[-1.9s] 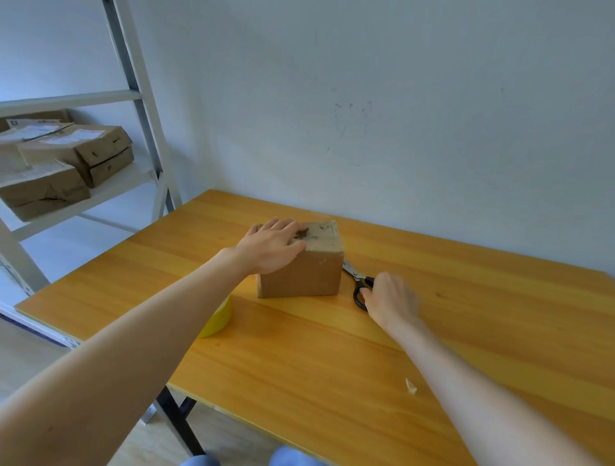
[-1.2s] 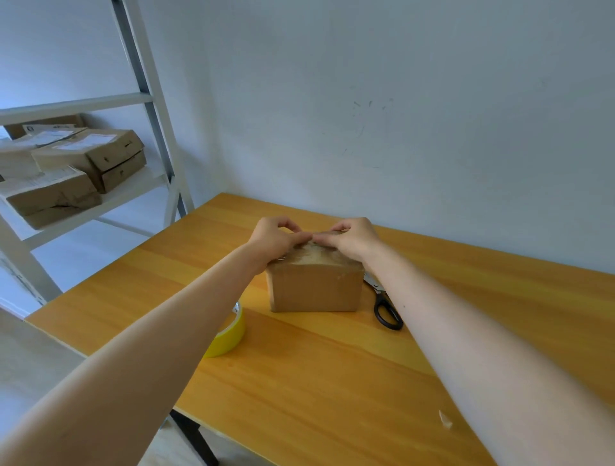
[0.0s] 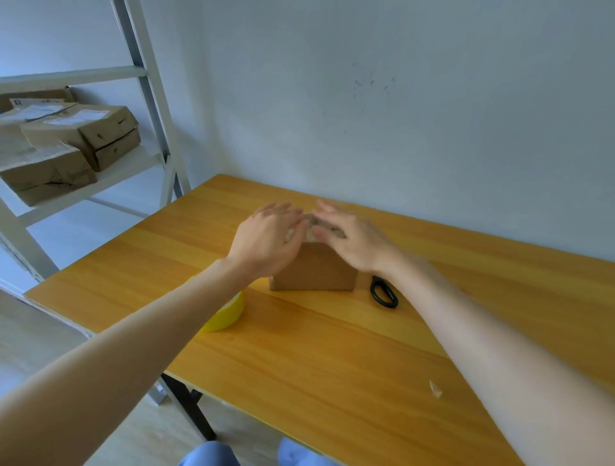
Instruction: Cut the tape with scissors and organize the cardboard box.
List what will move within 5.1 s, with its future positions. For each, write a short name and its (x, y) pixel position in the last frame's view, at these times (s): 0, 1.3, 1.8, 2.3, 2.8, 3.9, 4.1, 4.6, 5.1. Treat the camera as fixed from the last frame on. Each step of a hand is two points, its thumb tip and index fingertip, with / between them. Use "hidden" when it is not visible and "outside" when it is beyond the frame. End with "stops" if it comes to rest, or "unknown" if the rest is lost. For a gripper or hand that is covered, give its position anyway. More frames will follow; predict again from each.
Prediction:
yellow tape roll: (224, 311) (224, 311) (224, 311) (214, 299) (211, 285) (225, 252) (210, 253) (212, 257) (206, 255)
left hand: (304, 218)/(308, 213) (305, 240)/(295, 215) (270, 242)/(263, 217) (222, 314)/(223, 305) (219, 289)/(221, 285) (200, 264)/(211, 265) (197, 240)/(205, 240) (203, 229)/(223, 229) (198, 247)/(216, 250)
right hand: (311, 225)/(309, 205) (321, 260)/(338, 208) (320, 254)/(327, 203) (240, 299)/(249, 268) (230, 297)/(220, 262) (281, 225)/(281, 220) (272, 233)/(261, 224) (271, 248)/(251, 244) (251, 230)/(242, 225)

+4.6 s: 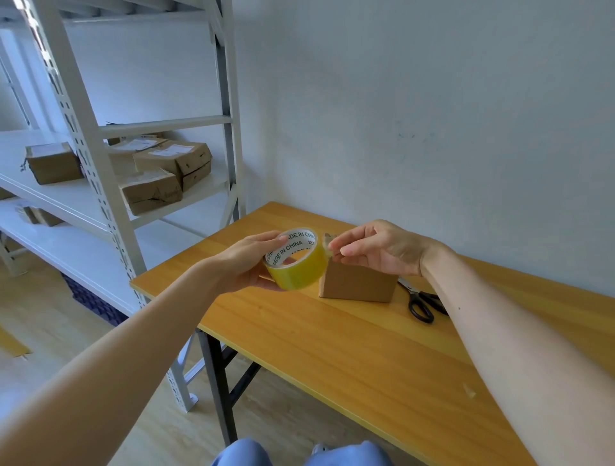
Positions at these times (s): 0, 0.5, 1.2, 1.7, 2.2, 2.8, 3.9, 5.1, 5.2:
small brown cardboard box: (358, 274) (358, 274) (358, 274) (358, 274) (350, 268) (356, 272) (366, 273) (372, 286) (371, 286)
yellow tape roll: (295, 258) (287, 258) (292, 237) (278, 249) (282, 257) (282, 259) (321, 214) (310, 247) (309, 245)
left hand: (288, 238)/(300, 240) (279, 252)/(290, 256) (266, 239)/(271, 234) (255, 250)/(279, 218) (260, 257)/(282, 226) (259, 260)/(286, 222) (291, 210)/(304, 187) (286, 244)/(305, 214) (283, 240)/(307, 208)
right hand: (345, 253)/(328, 250) (326, 241)/(321, 236) (336, 217)/(337, 218) (352, 230)/(348, 238) (349, 237)/(357, 221) (320, 276)/(327, 227) (361, 261)/(385, 226) (327, 271)/(353, 232) (331, 272)/(355, 244)

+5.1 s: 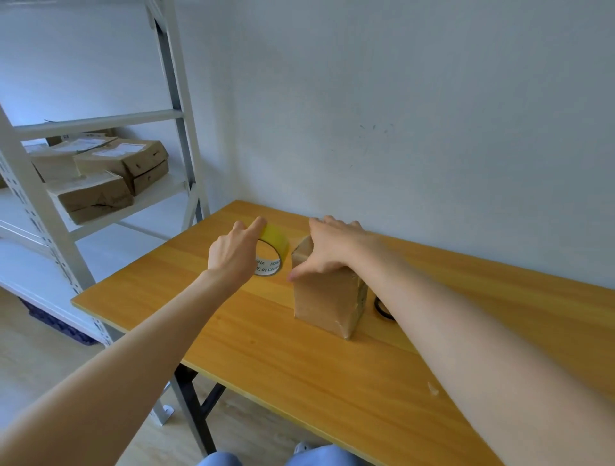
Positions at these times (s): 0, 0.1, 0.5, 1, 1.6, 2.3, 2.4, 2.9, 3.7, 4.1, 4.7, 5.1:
small brown cardboard box: (330, 290) (328, 290) (318, 287) (322, 291) (337, 295) (332, 284) (325, 280) (307, 283) (303, 291) (291, 285) (326, 282) (337, 276)
yellow tape roll: (268, 250) (267, 248) (269, 234) (303, 237) (275, 248) (266, 260) (260, 260) (251, 271) (249, 269) (260, 216) (265, 226) (281, 235)
left hand: (241, 249)/(261, 215) (238, 245)/(262, 209) (238, 225)/(260, 187) (281, 228)/(288, 218) (245, 249)/(275, 224) (246, 259)/(275, 232) (239, 258)/(269, 229) (233, 261)/(258, 225) (231, 264)/(254, 227) (246, 226)/(244, 212) (235, 225)/(260, 188) (250, 229)/(275, 191)
right hand: (282, 277)/(312, 231) (288, 276)/(314, 244) (291, 266)/(320, 221) (322, 292)/(351, 242) (353, 307)/(371, 259) (349, 297)/(365, 248) (342, 293)/(357, 243) (317, 288)/(331, 241) (261, 294)/(267, 253) (265, 261)/(286, 213) (321, 266)/(334, 220) (336, 265)/(341, 226)

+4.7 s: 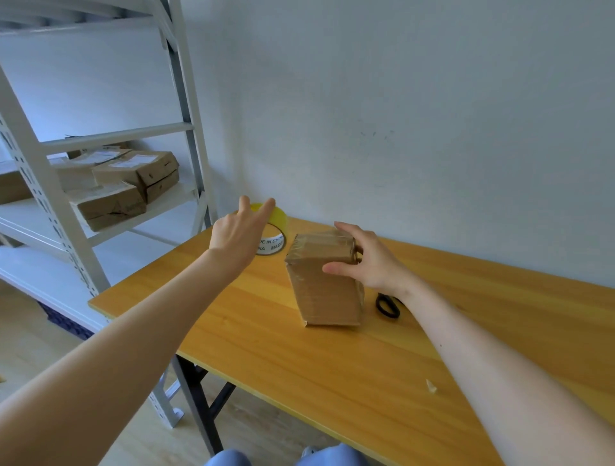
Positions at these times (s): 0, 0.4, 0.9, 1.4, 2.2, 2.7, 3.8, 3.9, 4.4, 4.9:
small brown cardboard box: (324, 281) (334, 275) (331, 286) (298, 281) (321, 290) stops
yellow tape roll: (268, 230) (284, 238) (288, 223) (305, 212) (339, 248) (342, 255) (320, 233) stops
black-handled scissors: (386, 303) (386, 303) (386, 303) (386, 303) (391, 293) (394, 297) (412, 299) (406, 295) (393, 289) (403, 288)
left hand: (240, 229)/(264, 194) (255, 232)/(277, 196) (262, 218)/(286, 186) (271, 209)/(307, 175) (340, 234)/(349, 212) (364, 236)/(345, 228) (347, 259)/(347, 245) (347, 259)/(346, 243) (348, 255)/(347, 243) (344, 254)/(344, 244)
right hand: (322, 267)/(334, 223) (337, 266)/(341, 229) (298, 278)/(314, 221) (298, 265)/(329, 221) (383, 289)/(394, 271) (398, 302)/(402, 309) (378, 269)/(364, 319) (375, 264)/(359, 313) (360, 264)/(358, 297) (366, 263)/(368, 296)

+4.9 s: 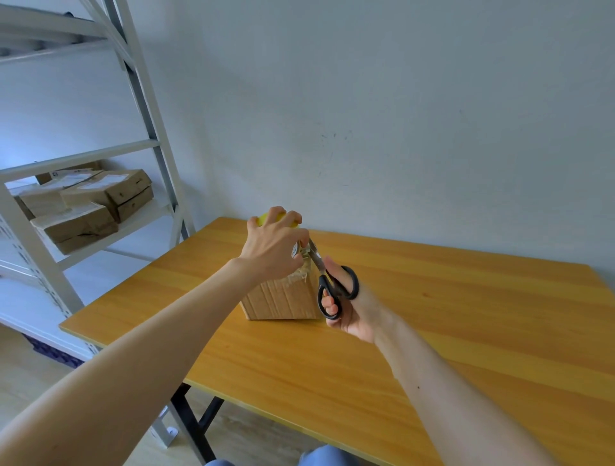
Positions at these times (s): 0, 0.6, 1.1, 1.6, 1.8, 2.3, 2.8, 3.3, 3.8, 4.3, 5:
small brown cardboard box: (282, 288) (282, 288) (282, 288) (282, 288) (282, 288) (281, 279) (282, 277) (296, 270) (297, 275) stops
yellow tape roll: (276, 233) (252, 246) (186, 274) (205, 290) (212, 288) (216, 287) (219, 285) (224, 280) (212, 302) (223, 313) (240, 327)
black-handled scissors: (329, 277) (326, 280) (319, 283) (322, 278) (321, 282) (317, 278) (316, 279) (290, 276) (303, 322) (303, 335) (305, 337)
left hand: (304, 253)/(304, 243) (269, 229)/(275, 230) (190, 239)/(197, 243) (214, 255)/(221, 262) (221, 254)/(228, 259) (227, 251)/(231, 260) (228, 251)/(233, 258) (226, 248)/(233, 252) (213, 268)/(225, 270) (231, 273)/(239, 271) (256, 280)/(256, 282)
right hand: (318, 259)/(325, 291) (315, 262)/(323, 301) (310, 271)/(325, 305) (317, 266)/(325, 308) (303, 283)/(335, 295) (299, 279)/(338, 294) (300, 283)/(340, 271) (271, 278)/(308, 295) (296, 345)/(321, 318) (319, 331)/(319, 310) (253, 280)/(254, 284)

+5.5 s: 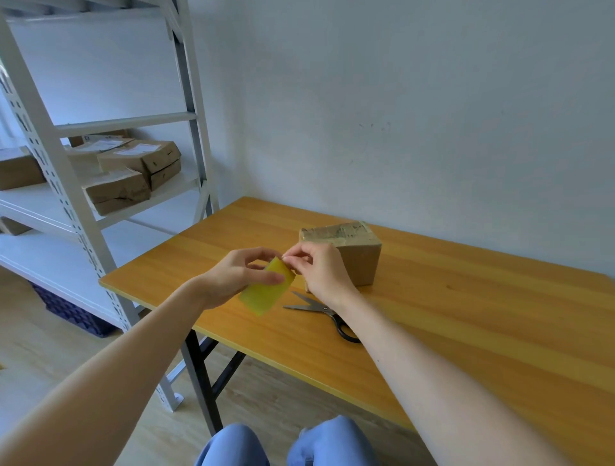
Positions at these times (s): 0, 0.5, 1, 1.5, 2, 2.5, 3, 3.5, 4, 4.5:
small brown cardboard box: (344, 253) (344, 253) (344, 253) (340, 253) (340, 250) (338, 250) (341, 245) (398, 229) (413, 212) (429, 179)
yellow tape roll: (266, 286) (253, 286) (253, 280) stops
left hand: (284, 281)/(289, 264) (279, 283)/(276, 266) (291, 248)/(284, 233) (323, 238)/(333, 233) (320, 235)/(304, 216) (321, 235)/(302, 222) (318, 252)/(331, 238) (370, 242)/(379, 222) (404, 219)/(401, 194) (338, 168)/(337, 157)
right hand: (289, 256)/(284, 260) (326, 247)/(311, 237) (355, 233)/(359, 223) (352, 235)/(353, 226) (335, 238)/(331, 227) (347, 232)/(362, 233) (347, 260)/(337, 235) (405, 243)/(397, 215) (414, 225)/(420, 199) (368, 175)/(368, 156)

